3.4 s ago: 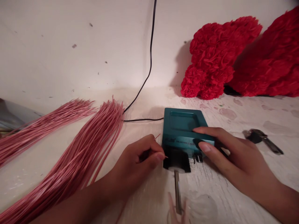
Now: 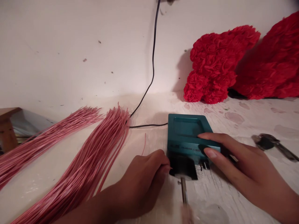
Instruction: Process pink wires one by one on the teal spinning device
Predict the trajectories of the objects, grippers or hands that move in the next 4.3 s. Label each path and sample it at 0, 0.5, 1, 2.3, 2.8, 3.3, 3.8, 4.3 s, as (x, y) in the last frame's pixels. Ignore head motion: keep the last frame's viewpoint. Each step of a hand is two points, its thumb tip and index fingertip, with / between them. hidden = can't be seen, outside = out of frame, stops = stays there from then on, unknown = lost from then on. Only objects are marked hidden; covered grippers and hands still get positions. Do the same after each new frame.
right hand: (206, 150)/(201, 140) (207, 150)/(200, 140) (206, 150)/(201, 140) (207, 150)/(201, 139) (206, 149)/(201, 139) (205, 148)/(200, 138) (215, 146)/(199, 137) (203, 166)/(200, 135)

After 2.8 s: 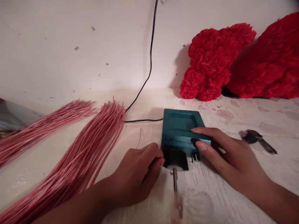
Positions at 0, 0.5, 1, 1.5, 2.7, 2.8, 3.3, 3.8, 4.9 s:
right hand: (197, 142)/(194, 133) (197, 141)/(193, 133) (207, 140)/(193, 132) (194, 159)/(194, 130) unknown

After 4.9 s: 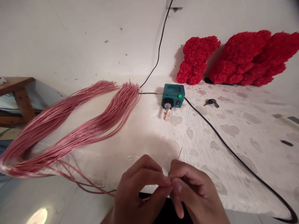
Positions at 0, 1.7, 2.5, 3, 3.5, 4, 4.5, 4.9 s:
pink wire: (171, 182) (170, 200) (173, 211) (170, 206) (171, 200) (174, 194) (175, 198) (161, 150)
left hand: (167, 183)/(170, 185) (171, 193)/outside (174, 202)/outside (169, 210)/outside (172, 210)/(176, 223) (169, 195)/(171, 210) (170, 194)/(168, 215) (155, 151)/(160, 161)
right hand: (170, 176)/(168, 189) (175, 196)/(175, 205) unknown

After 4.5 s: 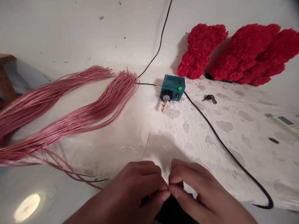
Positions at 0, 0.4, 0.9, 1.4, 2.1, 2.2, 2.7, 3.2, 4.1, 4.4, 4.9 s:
pink wire: (169, 189) (158, 142) (159, 104) (160, 114) stops
left hand: (164, 186)/(160, 206) (151, 142)/(156, 153) (155, 105)/(156, 111) (156, 114)/(155, 122) (158, 117)/(161, 121) (159, 117)/(161, 121) (159, 116)/(160, 120) stops
right hand: (170, 188)/(171, 194) (186, 125)/(185, 135) (165, 99)/(173, 109) (162, 99)/(172, 109) (163, 100)/(173, 108) (163, 100)/(173, 108) (163, 100)/(172, 108) (163, 100)/(171, 109) (162, 99)/(170, 110) (179, 85)/(182, 92) (180, 85)/(178, 85)

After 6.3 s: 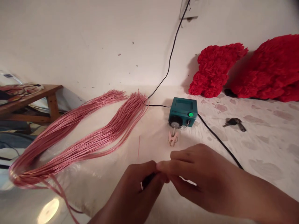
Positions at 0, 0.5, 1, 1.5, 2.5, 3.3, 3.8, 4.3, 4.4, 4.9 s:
pink wire: (164, 175) (166, 172) (167, 176) (132, 179) outside outside outside outside (157, 181) (153, 106)
left hand: (162, 172)/(166, 187) (161, 172)/(166, 186) (161, 177)/(165, 189) outside outside outside outside (157, 221)/outside (153, 177)/(143, 198) (156, 97)/(154, 96)
right hand: (173, 178)/(160, 179) (173, 171)/(172, 180) (172, 167)/(161, 161) (132, 175)/(127, 186) outside outside outside (192, 154)/(192, 158) (202, 131)/(204, 136) (196, 107)/(197, 114)

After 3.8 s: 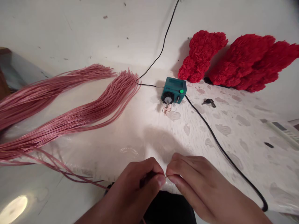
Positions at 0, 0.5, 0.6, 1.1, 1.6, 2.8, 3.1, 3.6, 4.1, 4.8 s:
pink wire: (166, 177) (169, 157) (164, 127) (147, 83) (156, 85) (164, 93) (169, 96) (169, 95) (169, 94) (159, 93)
left hand: (161, 175)/(161, 190) (165, 151)/(158, 168) (161, 125)/(153, 138) (151, 74)/(148, 74) (154, 85)/(153, 90) (161, 94)/(161, 95) (166, 97)/(167, 97) (168, 95)/(167, 99) (165, 94)/(165, 98) (156, 91)/(155, 96)
right hand: (174, 176)/(168, 183) (185, 114)/(183, 119) (193, 98)/(192, 103) (189, 81)/(188, 88) (184, 89)/(180, 87) (181, 94)/(179, 86) (175, 99)/(168, 100) (176, 96)/(169, 99) (177, 93)/(174, 95) (181, 89)/(179, 88)

